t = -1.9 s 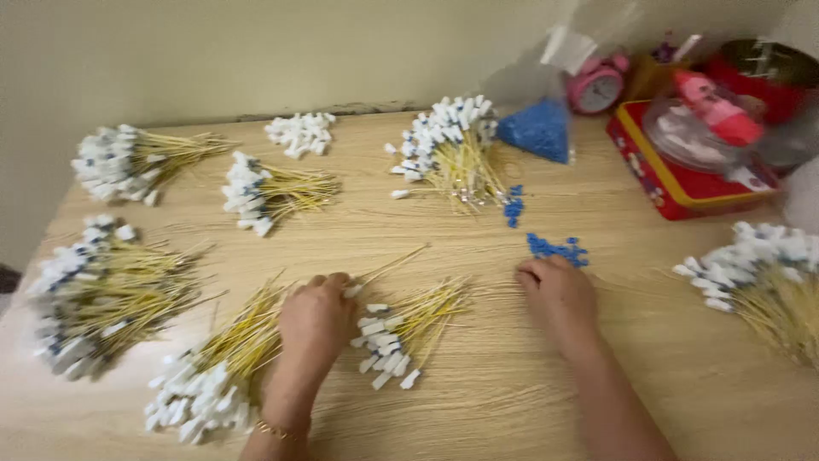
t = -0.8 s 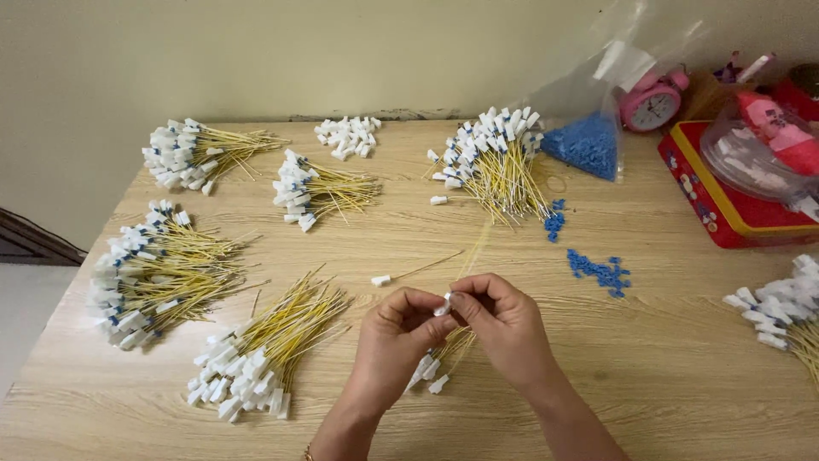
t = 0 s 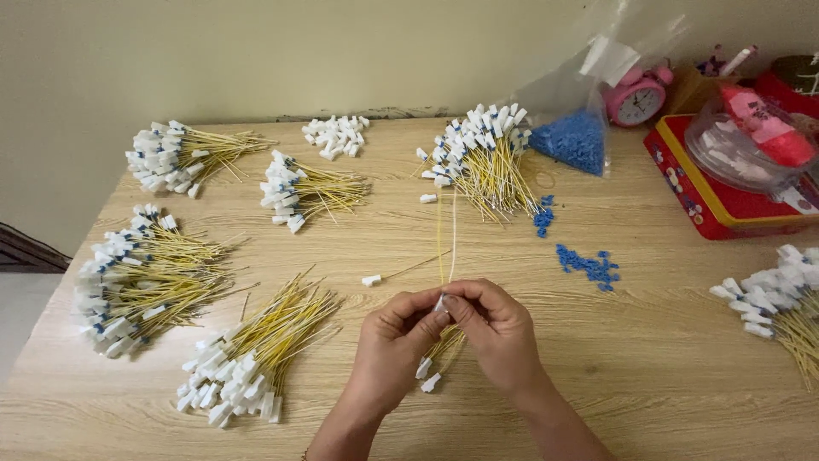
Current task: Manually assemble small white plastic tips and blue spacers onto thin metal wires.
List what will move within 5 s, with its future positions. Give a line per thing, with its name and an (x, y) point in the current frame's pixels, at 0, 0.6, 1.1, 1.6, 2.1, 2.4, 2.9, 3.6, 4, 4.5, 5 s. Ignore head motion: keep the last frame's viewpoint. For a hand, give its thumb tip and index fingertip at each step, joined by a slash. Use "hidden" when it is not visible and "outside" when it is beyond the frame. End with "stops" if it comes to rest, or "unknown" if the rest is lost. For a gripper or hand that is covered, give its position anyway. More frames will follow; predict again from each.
small bunch of white-tipped wires with blue spacers: (438, 359) (438, 359) (438, 359) (438, 359) (438, 359) (438, 359) (438, 359) (419, 331) (406, 358) (349, 261) (336, 200)
large bunch of white-tipped yellow wires: (253, 355) (253, 355) (253, 355) (253, 355) (253, 355) (253, 355) (253, 355) (253, 355) (253, 355) (297, 388) (328, 361)
yellow wire with white tip: (447, 262) (442, 284) (427, 304) (427, 304) hidden hidden hidden hidden hidden hidden hidden
yellow wire with white tip: (403, 270) (403, 270) (403, 270) (412, 268) (462, 271) (470, 275) (463, 281) hidden hidden hidden hidden
left hand: (444, 316)/(448, 296) (434, 315)/(439, 300) (408, 315)/(404, 289) (382, 281)/(375, 276) (442, 312)/(449, 296) (449, 316)/(454, 297) (438, 311)/(445, 296) (364, 327)/(371, 302) (307, 391)/(304, 372) (293, 429)/(236, 381) (328, 421)/(281, 346)
right hand: (452, 302)/(446, 292) (448, 317)/(442, 304) (569, 267)/(578, 268) (536, 275)/(544, 275) (451, 303)/(448, 295) (459, 303)/(451, 294) (454, 320)/(439, 295) (451, 351)/(423, 299) (453, 370)/(450, 346) (412, 270)/(417, 268) (422, 226)/(416, 182)

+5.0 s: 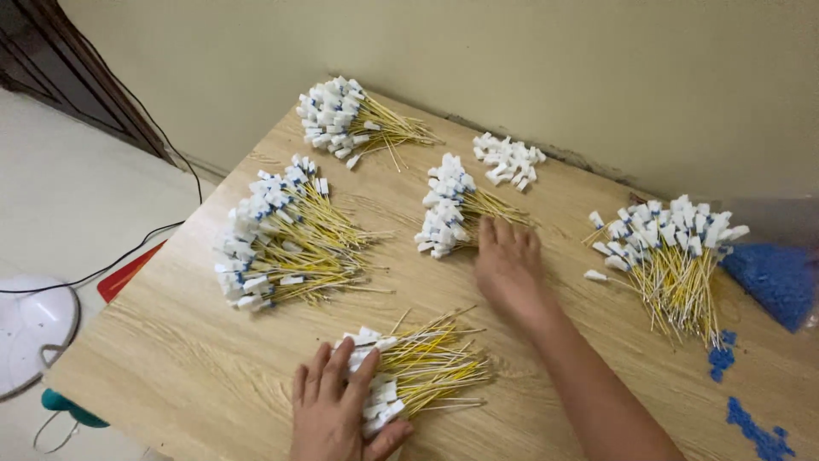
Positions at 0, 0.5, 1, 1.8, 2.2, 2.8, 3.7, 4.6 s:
small bunch of white-tipped wires with blue spacers: (466, 230) (324, 278) (324, 278) (324, 278) hidden hidden hidden hidden
large bunch of white-tipped yellow wires: (407, 371) (425, 361) (431, 316) (438, 319) (445, 281) stops
yellow wire with white tip: hidden hidden hidden hidden hidden (461, 271) (487, 270) (491, 294)
left hand: (411, 426)/(371, 353) (436, 404)/(411, 324) (429, 327)/(410, 270) (430, 293)/(428, 278) (422, 281)/(417, 274) (431, 296)/(429, 278) (461, 311)/(468, 302) (479, 330)/(485, 313)
right hand: (492, 255)/(488, 215) (431, 421)/(426, 319) (434, 339)/(443, 287) (443, 338)/(456, 267) (593, 287)/(592, 264) (578, 293)/(576, 285) (494, 317)/(485, 308) (490, 317)/(484, 308)

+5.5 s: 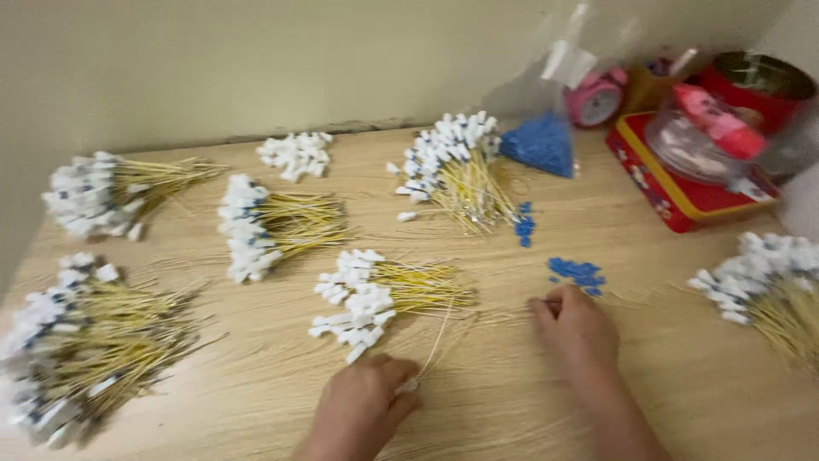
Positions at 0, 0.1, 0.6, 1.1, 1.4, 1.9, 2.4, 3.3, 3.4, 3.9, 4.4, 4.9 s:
yellow wire with white tip: (431, 355) (420, 375) stops
yellow wire with white tip: hidden hidden hidden (395, 264) (413, 314) (424, 296) (418, 336) (441, 383) (439, 394) stops
yellow wire with white tip: hidden hidden hidden hidden hidden hidden hidden hidden hidden hidden (414, 303) (443, 302)
small blue spacer: hidden hidden hidden (460, 301) (421, 316) (420, 323) (419, 331) hidden hidden hidden hidden hidden
left hand: (414, 389)/(413, 363) (404, 364)/(400, 349) (376, 257)/(372, 251) (375, 262)/(369, 252) (409, 333)/(408, 310) (419, 348)/(411, 327) (425, 355)/(419, 329) (409, 408)/(410, 376) (405, 391)/(399, 371) (379, 310)/(369, 304) (400, 338)/(397, 311) (430, 355)/(427, 330)
right hand: (532, 302)/(550, 301) (532, 301)/(548, 301) (540, 302)/(552, 303) (468, 303)/(463, 294) (431, 321)/(423, 313) (433, 334)/(427, 324) (431, 342)/(418, 328) (544, 307)/(556, 301) (546, 309)/(552, 306) (554, 316)/(563, 306) (539, 307)/(547, 306) (433, 340)/(429, 332)

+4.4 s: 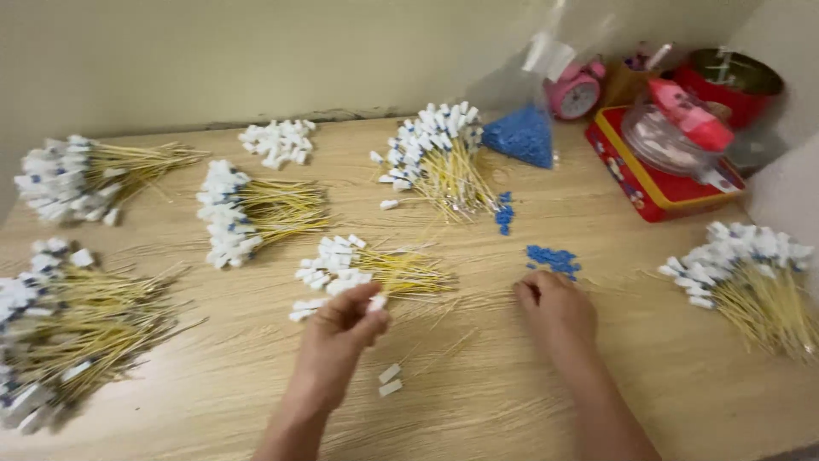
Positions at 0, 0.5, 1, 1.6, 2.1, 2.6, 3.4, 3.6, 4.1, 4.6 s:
yellow wire with white tip: (397, 282) (413, 285) (410, 305) (425, 352) stops
yellow wire with white tip: hidden hidden hidden hidden hidden (379, 248) (429, 293) (429, 292) (427, 332) (419, 336)
small blue spacer: hidden hidden hidden hidden hidden hidden (418, 311) (415, 308) (411, 351) (400, 343)
left hand: (383, 316)/(379, 291) (413, 331)/(409, 307) (411, 334)/(409, 310) (396, 353)/(387, 330) (364, 296)/(358, 290) (358, 289)/(359, 278) (412, 328)/(414, 312) (414, 326)/(414, 312) (410, 364)/(403, 343) (346, 306)/(340, 287)
right hand: (519, 286)/(527, 285) (416, 317)/(411, 308) (422, 330)/(405, 314) (536, 300)/(538, 282) (530, 289)/(537, 278) (529, 283)/(537, 279) (427, 322)/(420, 309) (425, 327)/(418, 311) (511, 264)/(517, 254) (521, 265)/(529, 263)

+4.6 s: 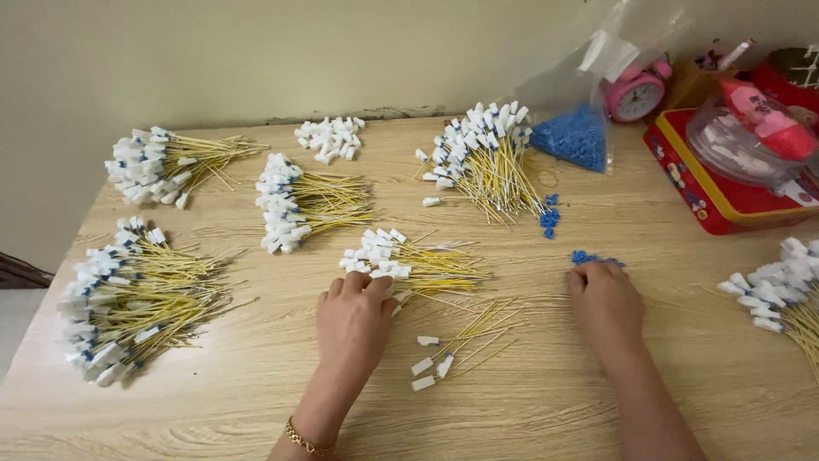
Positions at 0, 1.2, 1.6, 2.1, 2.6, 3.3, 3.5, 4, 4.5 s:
yellow wire with white tip: hidden (455, 299) (488, 277) (478, 277) (476, 278) (477, 284) (469, 290) (475, 302) (459, 338)
left hand: (390, 300)/(386, 282) (440, 307)/(451, 294) (454, 324)/(454, 295) (451, 324)/(454, 300) (450, 326)/(451, 304) (466, 334)/(468, 312) (459, 330)/(460, 309) (460, 337)/(462, 317) (407, 320)/(411, 299)
right hand: (571, 275)/(580, 274) (483, 317)/(469, 304) (490, 312)/(483, 299) (487, 310)/(476, 298) (487, 311)/(477, 305) (472, 315)/(470, 311) (470, 318)/(463, 307) (502, 289)/(496, 277) (568, 251)/(563, 242)

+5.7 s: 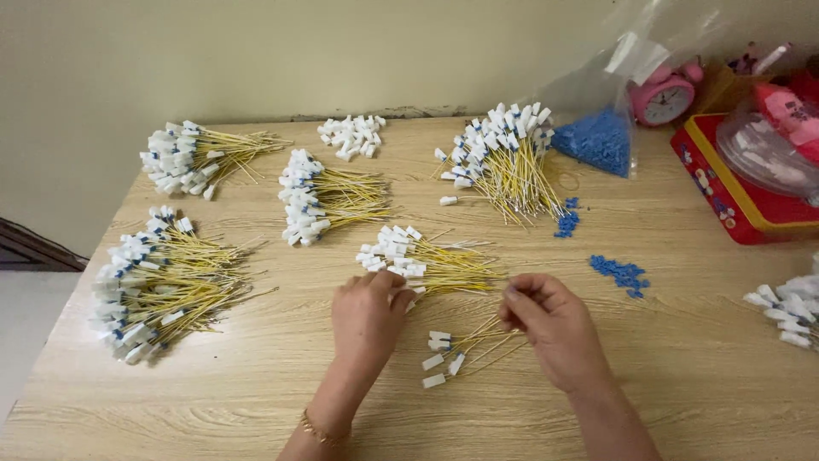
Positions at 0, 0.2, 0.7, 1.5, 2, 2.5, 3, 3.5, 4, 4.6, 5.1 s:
yellow wire with white tip: (420, 291) (456, 274) (470, 277) (480, 288) (480, 289) (473, 359) (473, 359) (473, 359) hidden hidden hidden
yellow wire with white tip: hidden hidden hidden hidden hidden hidden hidden (465, 266) (480, 285) (477, 275) (479, 290)
small blue spacer: hidden (471, 299) (458, 308) (457, 313) (457, 316) hidden hidden hidden hidden hidden hidden
left hand: (411, 293)/(399, 287) (434, 308)/(429, 296) (460, 328)/(461, 305) (459, 325)/(464, 311) (459, 327)/(464, 315) (432, 335)/(434, 315) (414, 276)/(409, 260) (433, 296)/(430, 285) (460, 331)/(456, 307) (461, 323)/(460, 300) (456, 323)/(458, 305)
right hand: (515, 294)/(510, 287) (480, 306)/(472, 296) (467, 317)/(461, 308) (479, 332)/(463, 312) (483, 340)/(463, 314) (553, 235)/(557, 229) (555, 232)/(561, 233) (497, 296)/(490, 284) (464, 317)/(463, 309) (470, 323)/(459, 306) (491, 301)/(478, 287)

